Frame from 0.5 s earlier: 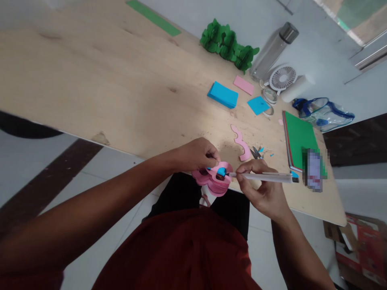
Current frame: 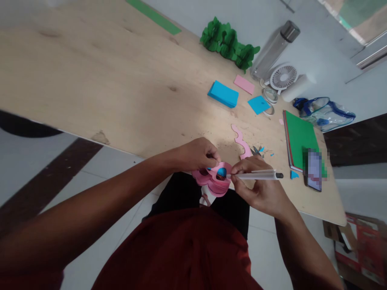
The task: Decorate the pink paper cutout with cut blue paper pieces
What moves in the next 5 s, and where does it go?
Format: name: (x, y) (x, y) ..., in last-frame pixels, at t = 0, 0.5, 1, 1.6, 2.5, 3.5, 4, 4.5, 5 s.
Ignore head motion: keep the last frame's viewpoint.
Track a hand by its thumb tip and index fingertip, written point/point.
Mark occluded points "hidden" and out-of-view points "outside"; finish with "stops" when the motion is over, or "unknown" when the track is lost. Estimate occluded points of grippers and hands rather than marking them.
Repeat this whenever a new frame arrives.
pink paper cutout with blue pieces: (215, 177) (214, 177) (214, 177) (213, 178) (213, 178) (222, 175) stops
white marker pen: (255, 176) (251, 174) (249, 173) (248, 169) (247, 164) (281, 189) (274, 194) (270, 194) (269, 194)
left hand: (215, 167)/(215, 172) (214, 167)/(215, 173) (213, 166)/(216, 174) (212, 166)/(214, 173) (212, 166)/(213, 173) (224, 162)/(225, 171) stops
right hand: (235, 177)/(233, 178) (233, 176)/(231, 178) (232, 176)/(231, 178) (232, 174)/(229, 176) (230, 171)/(228, 173) (253, 177)/(250, 176) (247, 180)/(247, 180) (245, 179)/(245, 181) (245, 181)/(244, 185)

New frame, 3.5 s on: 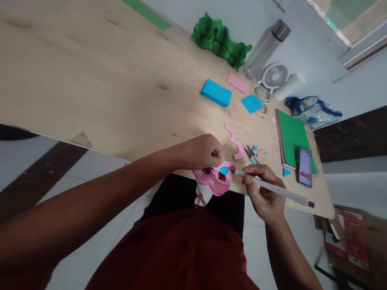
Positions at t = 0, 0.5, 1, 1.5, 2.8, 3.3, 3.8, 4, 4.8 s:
white marker pen: (273, 188) (267, 193) (262, 193) (261, 194) (264, 195) (263, 195) (259, 195) (261, 195) (260, 201)
right hand: (246, 177)/(243, 176) (240, 180)/(239, 180) (238, 179)/(237, 181) (238, 181)/(237, 185) (238, 185)/(237, 188) (237, 185)/(236, 189) (235, 185)/(234, 189) (235, 186)/(235, 190) (235, 188)/(235, 193)

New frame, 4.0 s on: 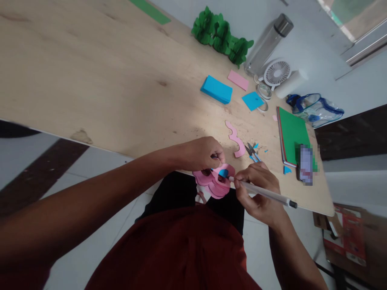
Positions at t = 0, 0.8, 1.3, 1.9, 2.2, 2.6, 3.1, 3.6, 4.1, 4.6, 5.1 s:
white marker pen: (262, 192) (261, 197) (275, 208) (262, 210) (261, 210) (262, 211) (263, 211) (264, 211) (263, 209) (263, 208) (266, 210)
right hand: (236, 182)/(236, 186) (236, 185)/(236, 189) (243, 190)/(241, 190) (240, 192)/(238, 196) (239, 192)/(236, 198) (239, 192)/(236, 197) (239, 192)/(237, 195) (239, 192)/(236, 196) (238, 187)/(237, 192) (238, 186)/(236, 189) (240, 191)/(240, 194)

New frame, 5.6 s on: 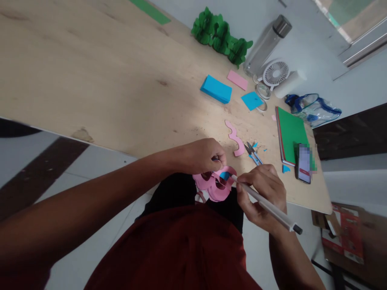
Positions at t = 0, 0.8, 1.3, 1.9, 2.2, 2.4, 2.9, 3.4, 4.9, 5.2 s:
pink paper cutout with blue pieces: (215, 180) (216, 180) (219, 176) (219, 176) (218, 175) (219, 174) (218, 171) (218, 169) (218, 166) (217, 166)
white marker pen: (266, 203) (282, 190) (257, 179) (252, 176) (250, 178) (250, 178) (249, 178) (249, 177) (244, 175) (244, 176)
left hand: (217, 168)/(221, 175) (217, 168)/(218, 174) (223, 163)/(220, 170) (222, 163)/(222, 169) (226, 164)/(227, 168) (224, 164)/(229, 162) (209, 159)/(215, 155) (208, 158)/(213, 152) (205, 155)/(210, 148) (205, 155)/(210, 150)
right hand: (240, 186)/(240, 188) (258, 175)/(253, 167) (235, 167)/(237, 154) (234, 166)/(233, 155) stops

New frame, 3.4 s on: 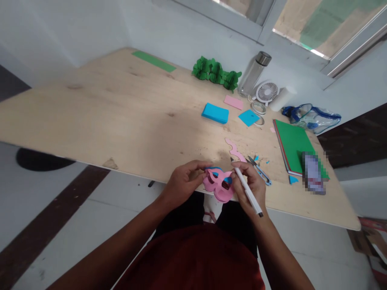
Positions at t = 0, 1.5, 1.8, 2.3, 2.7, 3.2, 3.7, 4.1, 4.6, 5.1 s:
left hand: (209, 174)/(214, 168) (207, 172)/(211, 165) (206, 172)/(211, 166) (206, 173)/(210, 168) (204, 172)/(210, 169) (213, 168)/(220, 169) (212, 167)/(218, 173) (213, 168)/(215, 176) (214, 172)/(227, 172) (216, 174)/(228, 175)
right hand: (233, 175)/(231, 167) (232, 176)/(232, 166) (232, 177)/(232, 168) (232, 177)/(232, 169) (233, 178)/(232, 169) (234, 177)/(231, 169) (233, 177)/(231, 170) (237, 181)/(236, 173) stops

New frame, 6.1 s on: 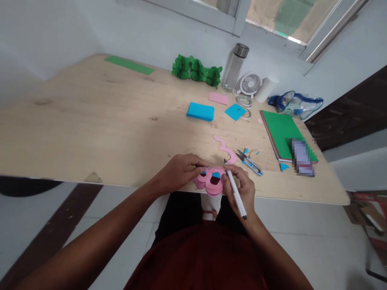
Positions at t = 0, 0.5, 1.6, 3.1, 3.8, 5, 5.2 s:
white marker pen: (235, 190) (235, 190) (236, 187) (241, 198) (241, 197) (240, 185) (240, 185)
left hand: (203, 168)/(210, 170) (202, 166)/(208, 171) (200, 169)/(198, 176) (211, 172)/(214, 178) (211, 172)/(212, 177) (204, 171)/(208, 173) (201, 171)/(206, 171)
right hand: (226, 176)/(223, 170) (225, 176)/(223, 170) (224, 175)/(222, 169) (232, 185)/(233, 174) (231, 185)/(232, 174) (224, 173)/(226, 167) (224, 173)/(225, 166)

